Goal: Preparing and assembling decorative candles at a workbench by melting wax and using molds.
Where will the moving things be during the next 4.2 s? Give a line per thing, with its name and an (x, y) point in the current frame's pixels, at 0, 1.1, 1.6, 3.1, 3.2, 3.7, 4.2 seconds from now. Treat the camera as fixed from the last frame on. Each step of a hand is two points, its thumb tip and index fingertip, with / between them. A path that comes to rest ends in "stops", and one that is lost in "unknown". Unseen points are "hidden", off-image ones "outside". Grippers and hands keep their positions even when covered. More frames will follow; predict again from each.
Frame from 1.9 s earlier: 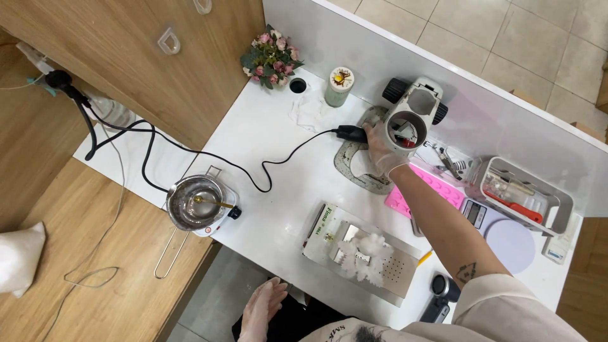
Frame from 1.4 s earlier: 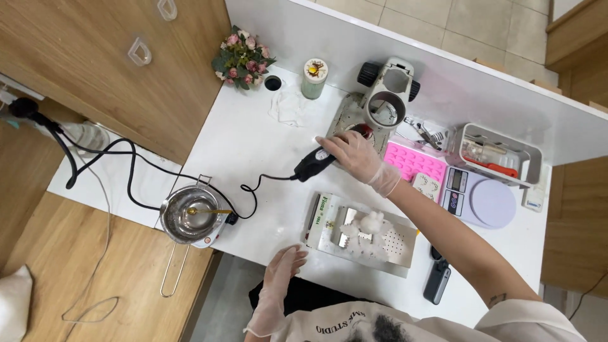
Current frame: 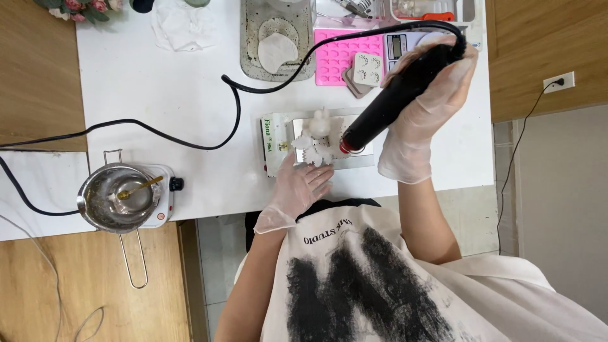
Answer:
black heat gun with red nozzle: (401, 97) (376, 108) (378, 107) (367, 127) (364, 130) (368, 124) (366, 130)
right hand: (463, 64)/(429, 52) (435, 83)/(403, 69) (428, 93)/(412, 67) (422, 111)/(404, 84) (420, 109)/(404, 82) (425, 105)/(412, 77) (429, 115)/(411, 85)

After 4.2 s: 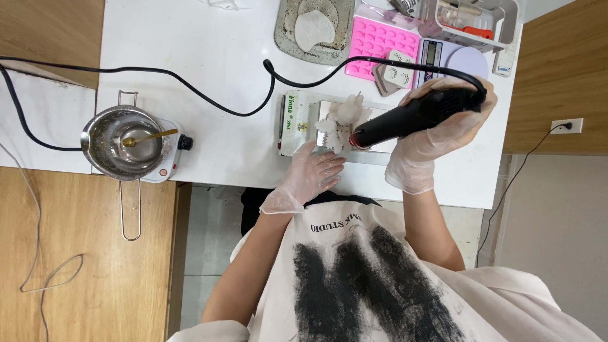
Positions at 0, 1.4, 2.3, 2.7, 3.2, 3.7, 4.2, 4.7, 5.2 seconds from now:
black heat gun with red nozzle: (416, 116) (401, 122) (441, 105) (438, 106) (418, 111) (403, 113) (397, 117) (365, 99) (226, 99)
left hand: (312, 139)/(335, 153) (310, 143)/(338, 155) (310, 143)/(335, 155) (310, 142)/(336, 154) (311, 143)/(338, 154) (310, 142)/(338, 154) (311, 141)/(338, 153) (306, 145)/(334, 156) (305, 188)/(304, 179)
right hand: (477, 116)/(459, 86) (461, 128)/(444, 91) (501, 113)/(492, 72) (501, 111)/(493, 72) (488, 126)/(465, 86) (466, 131)/(450, 87) (442, 134)/(442, 94) (340, 121)/(369, 73) (170, 131)/(153, 119)

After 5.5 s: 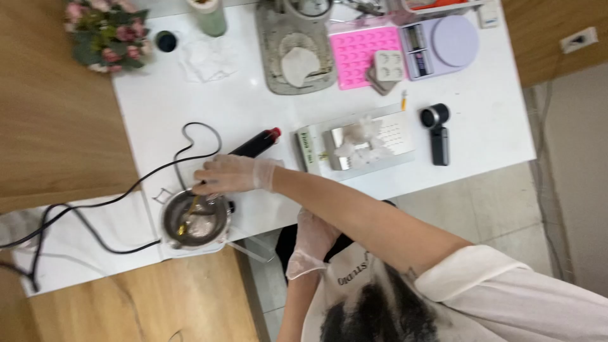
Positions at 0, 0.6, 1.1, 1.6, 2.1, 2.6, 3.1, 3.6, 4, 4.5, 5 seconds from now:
black heat gun with red nozzle: (247, 152) (235, 165) (234, 170) (239, 144) (257, 121) (257, 125) (265, 126) stops
steel melting pot with wire handle: (196, 218) (203, 239) (205, 241) (205, 241) (189, 259) (148, 286) stops
long gold spoon: (188, 213) (188, 213) (188, 213) (188, 213) (188, 213) (188, 213) (134, 119) (147, 114) (171, 105) (185, 213) (189, 221)
small white electric hot plate: (198, 237) (198, 237) (198, 237) (198, 237) (198, 237) (198, 237) (212, 223) (207, 233) (200, 232) (190, 223) (185, 223)
left hand: (328, 205)/(328, 201) (257, 224)/(240, 226) (268, 236)/(262, 231) (246, 282)/(226, 289) (239, 272)/(258, 255) (207, 295)/(229, 260) (203, 275)/(231, 238) (188, 297)/(216, 253) (174, 302)/(205, 257) (160, 294)/(188, 250) unknown
right hand: (214, 191)/(192, 190) (212, 200)/(188, 194) (208, 203)/(189, 193) (218, 182)/(202, 174) (251, 164)/(237, 170) (237, 164)/(222, 159) (148, 111)/(145, 103) (160, 108)/(163, 100) (180, 103)/(179, 92) (189, 194)/(189, 190) (183, 193)/(185, 189)

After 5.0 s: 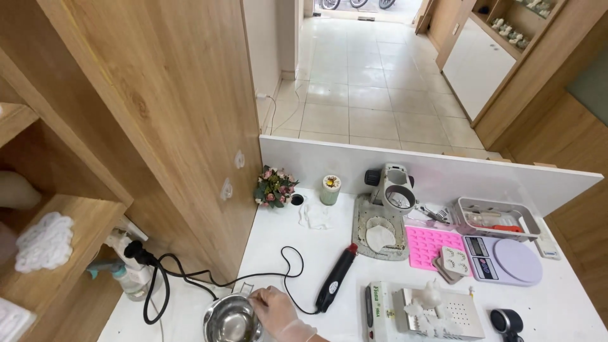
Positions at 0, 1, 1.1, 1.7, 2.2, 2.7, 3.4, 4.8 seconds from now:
steel melting pot with wire handle: (232, 321) (214, 330) (206, 328) (208, 326) (226, 314) stops
long gold spoon: (249, 321) (230, 318) (223, 322) (233, 317) stops
white wax figurine: (430, 295) (430, 295) (430, 295) (430, 295) (430, 295) (406, 291) (402, 292) (412, 278)
right hand: (253, 300)/(254, 300) (237, 299)/(236, 305) (236, 303)/(235, 305) (297, 338)/(291, 318) (425, 288)/(417, 256) (415, 309)/(395, 278) (413, 306)/(401, 283) (421, 294)/(414, 268)

